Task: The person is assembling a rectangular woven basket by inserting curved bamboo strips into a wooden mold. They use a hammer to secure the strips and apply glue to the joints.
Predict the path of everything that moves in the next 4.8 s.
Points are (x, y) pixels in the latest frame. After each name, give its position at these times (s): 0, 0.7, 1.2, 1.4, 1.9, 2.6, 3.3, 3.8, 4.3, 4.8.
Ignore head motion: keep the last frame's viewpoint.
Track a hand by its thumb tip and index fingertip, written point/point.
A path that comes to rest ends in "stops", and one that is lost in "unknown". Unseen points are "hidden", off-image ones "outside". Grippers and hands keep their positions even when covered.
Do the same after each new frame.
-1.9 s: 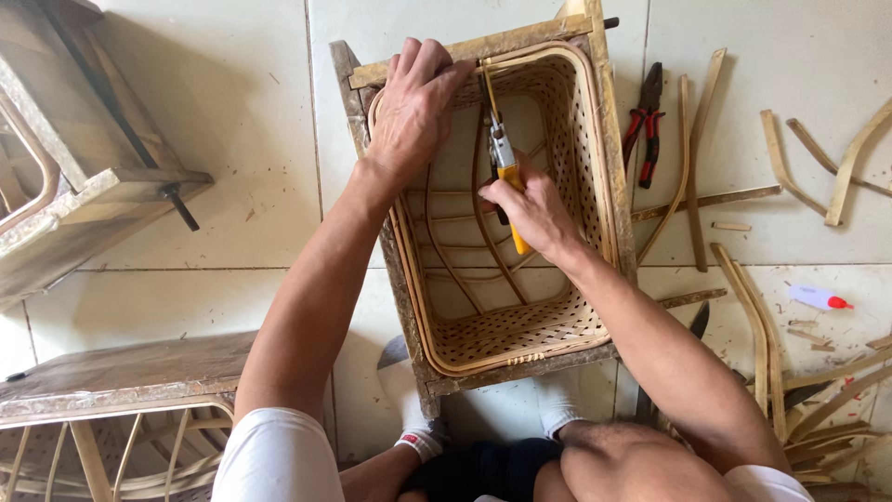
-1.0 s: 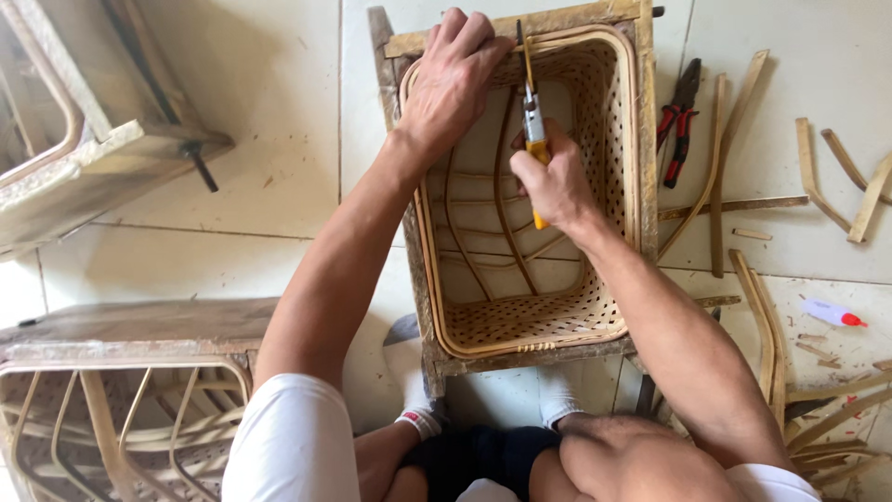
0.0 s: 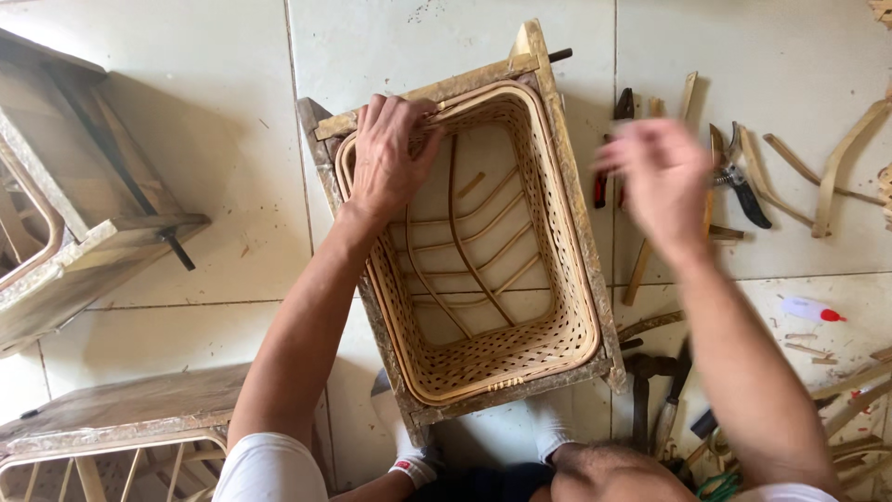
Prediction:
wooden mold with woven basket: (467, 237) (456, 232) (464, 219) (462, 219) (462, 235) (452, 236) stops
ball-peen hammer: (641, 397) (641, 397) (641, 397) (641, 397) (641, 397) (641, 397) (641, 397) (641, 397) (646, 383) (589, 413)
left hand: (440, 129)/(430, 107) (429, 143)/(421, 117) (431, 146)/(432, 130) (432, 146)/(433, 129) (438, 147)/(438, 136) (435, 145)/(429, 144) (431, 152)/(418, 151) (432, 143)/(428, 139) (432, 152)/(425, 150) (430, 139)/(417, 135)
right hand: (625, 135)/(619, 136) (436, 116)/(440, 121) (442, 127)/(445, 126) (440, 126)/(438, 123) (441, 135)/(443, 140) (557, 254)/(566, 251) (591, 347)/(601, 334) (629, 364)/(623, 345) (636, 389)/(644, 375) (572, 404)/(550, 374)

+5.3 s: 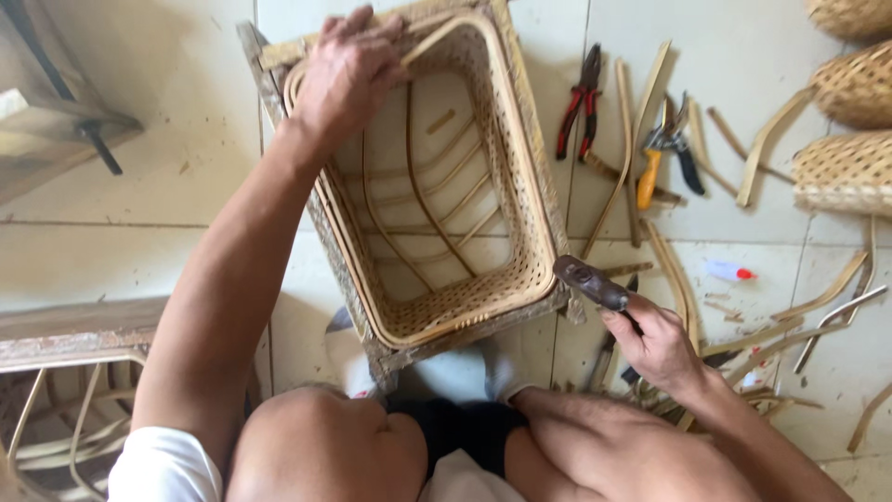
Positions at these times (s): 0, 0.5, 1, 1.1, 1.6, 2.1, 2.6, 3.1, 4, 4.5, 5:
wooden mold with woven basket: (421, 181) (426, 182) (430, 185) (432, 183) (435, 184) (436, 184) (429, 184) (444, 178) (448, 179) (456, 172) (455, 175)
ball-peen hammer: (634, 323) (604, 164) (578, 73) (603, 117) (627, 231) (640, 207) stops
left hand: (407, 72)/(399, 64) (400, 67)/(395, 65) (400, 67)/(399, 64) (401, 68)/(393, 66) (402, 69)/(398, 59) (402, 64)/(394, 63) (397, 74)/(388, 67) (399, 67)/(395, 57) (401, 60)/(395, 7) (404, 57)/(401, 10) (402, 43)/(399, 15)
right hand: (603, 312)/(602, 295) (570, 139)/(561, 158) (542, 36)/(532, 47) (579, 79)/(568, 96) (612, 218)/(620, 205) (598, 203)/(598, 185) (316, 199)/(315, 192) (327, 198)/(308, 181) (537, 101)/(497, 90) (532, 110)/(497, 96) (529, 118)/(494, 106)

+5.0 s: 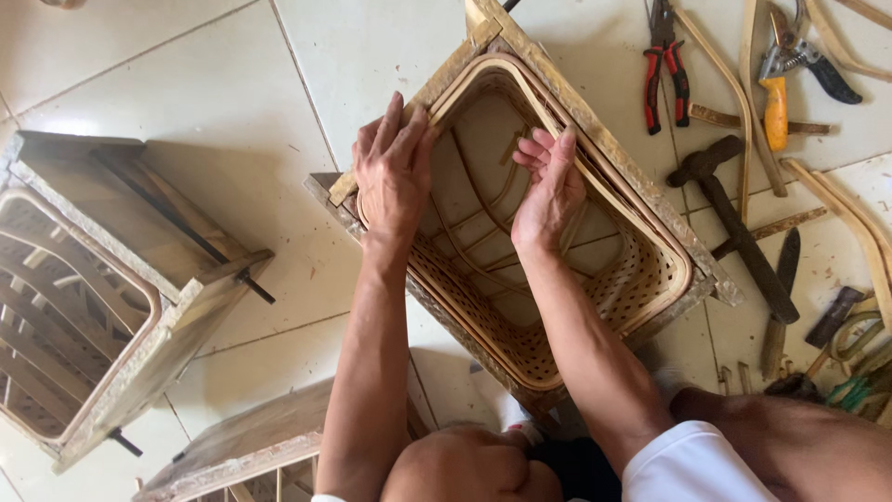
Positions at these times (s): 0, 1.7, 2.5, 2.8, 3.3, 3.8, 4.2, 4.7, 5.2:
wooden mold with woven basket: (519, 223) (499, 221) (491, 229) (497, 230) (510, 223) (508, 219) (519, 236) (501, 238) (524, 234)
ball-peen hammer: (734, 223) (734, 223) (734, 223) (734, 223) (734, 223) (734, 223) (734, 223) (754, 243) (849, 217)
thin curved bamboo strip: (743, 105) (798, 85) (555, 185) (554, 189) (560, 188) (555, 176) (505, 173) stops
left hand: (432, 130)/(422, 108) (428, 134)/(422, 117) (419, 135)/(406, 109) (423, 143)/(434, 107) (420, 141)/(443, 107) (420, 161)/(372, 139) (397, 215)/(362, 230) (398, 289)/(372, 311) (416, 295)/(387, 317)
right hand: (572, 149)/(535, 142) outside (465, 134)/(451, 108) (460, 152)/(446, 131) (467, 151)/(451, 132) (607, 307)/(615, 312) (661, 309)/(647, 300) (692, 214)/(708, 196) (780, 163)/(732, 186)

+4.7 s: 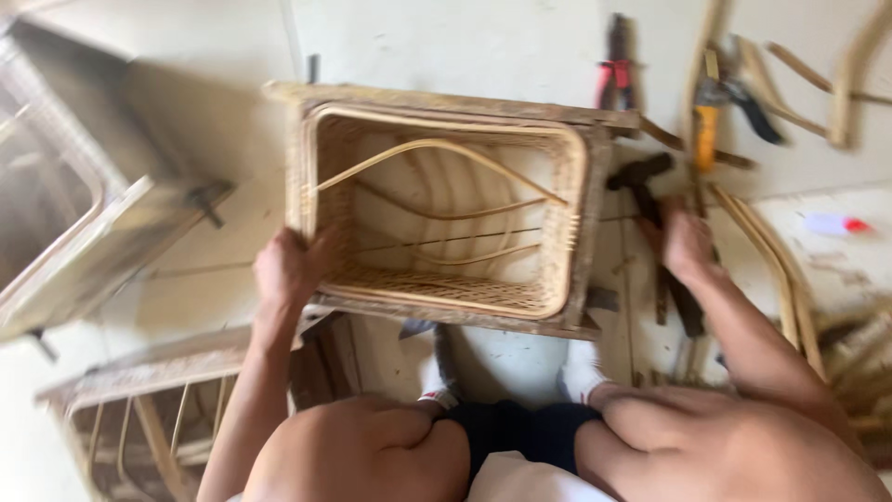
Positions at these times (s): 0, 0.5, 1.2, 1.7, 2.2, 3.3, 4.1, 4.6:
wooden mold with woven basket: (446, 209) (466, 204) (475, 195) (469, 199) (465, 198) (466, 204) (445, 208) (424, 206)
ball-peen hammer: (661, 234) (560, 116) (300, 297) (166, 201) (189, 161) (224, 196) (350, 341) (571, 336)
left hand: (333, 237)/(306, 254) (345, 242)/(316, 260) (336, 236)/(314, 246) (325, 212)/(301, 212) (323, 210)/(303, 214) (322, 211)/(302, 217) (334, 223)/(275, 180) (434, 323)/(432, 288)
right hand: (639, 222)/(658, 208) (670, 142)/(635, 165) (359, 234)/(350, 266) (286, 178)/(295, 171) (276, 129)/(288, 134) (301, 182)/(300, 167) (435, 330)/(412, 293) (631, 257)/(626, 241)

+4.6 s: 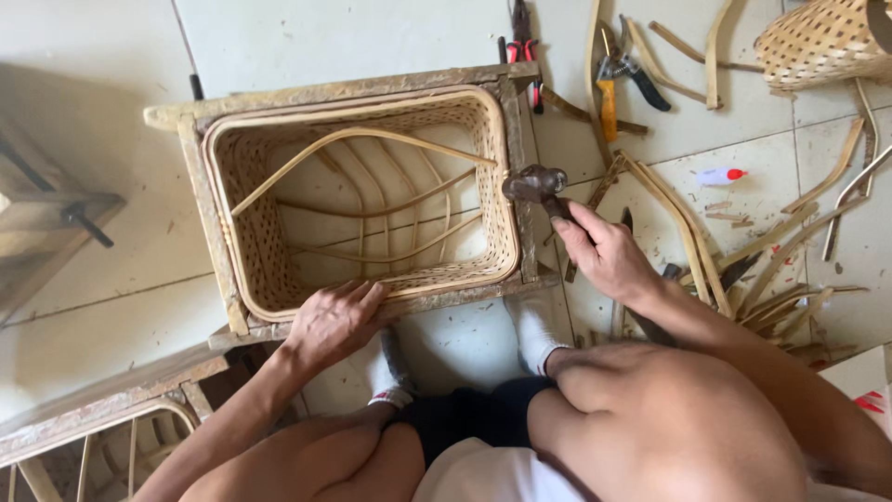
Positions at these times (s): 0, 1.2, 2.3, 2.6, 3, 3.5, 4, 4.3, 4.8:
wooden mold with woven basket: (362, 202) (356, 211) (368, 194) (348, 193) (357, 196) (362, 194) (351, 208) (343, 209) (360, 208)
ball-peen hammer: (585, 240) (572, 258) (563, 266) stops
wide curved bamboo strip: (588, 70) (588, 70) (632, 50) (522, 75) (295, 143) (290, 174) (585, 84) (625, 153) hidden
left hand: (390, 316)/(382, 282) (303, 350)/(306, 382) (231, 258)/(191, 259) (211, 252)/(161, 246) (215, 261)/(145, 249) (218, 258)/(173, 249) (224, 257)/(204, 231) (225, 253)/(209, 274) (229, 256)/(188, 245)
right hand: (565, 225)/(558, 213) (567, 261)/(580, 246) outside outside (194, 167)/(158, 143) (175, 212)/(136, 199) (528, 54)/(521, 16) (593, 206)/(593, 194) (510, 90)/(545, 51)

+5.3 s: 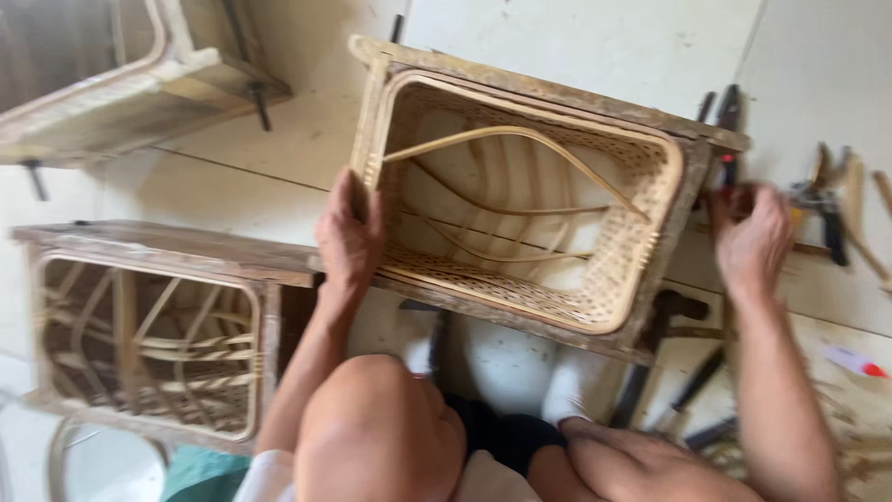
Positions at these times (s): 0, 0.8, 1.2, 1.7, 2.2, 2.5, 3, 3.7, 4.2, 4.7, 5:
wooden mold with woven basket: (523, 199) (504, 194) (539, 193) (540, 186) (541, 191) (541, 196) (537, 191) (510, 184) (503, 195) (496, 205) (487, 208)
ball-peen hammer: (645, 356) (661, 343) (808, 321) (466, 274) (448, 278) (462, 258) (415, 191) (861, 320) (678, 370) (650, 377) (650, 377)
thin curved bamboo strip: (523, 131) (523, 131) (523, 131) (523, 131) (523, 131) (523, 131) (523, 131) (529, 108) (531, 132) (566, 162) (566, 162)
left hand: (371, 198)/(350, 189) (373, 207)/(356, 212) (398, 219)/(371, 217) (400, 217)/(373, 209) (403, 219)/(375, 210) (408, 215)/(373, 185) (406, 193)/(371, 163) (469, 150)/(462, 110) (497, 139)/(507, 123) (560, 154)/(565, 64) (611, 137)/(592, 80)
right hand: (711, 198)/(733, 194) (643, 352)/(664, 345) (775, 307)/(753, 318) (478, 230)/(441, 255) (456, 224)/(427, 253) (465, 223)/(450, 249) (415, 177)/(431, 190) (836, 306)/(837, 291) (657, 372)/(678, 363) (711, 294)/(718, 286) (682, 165)/(735, 147)

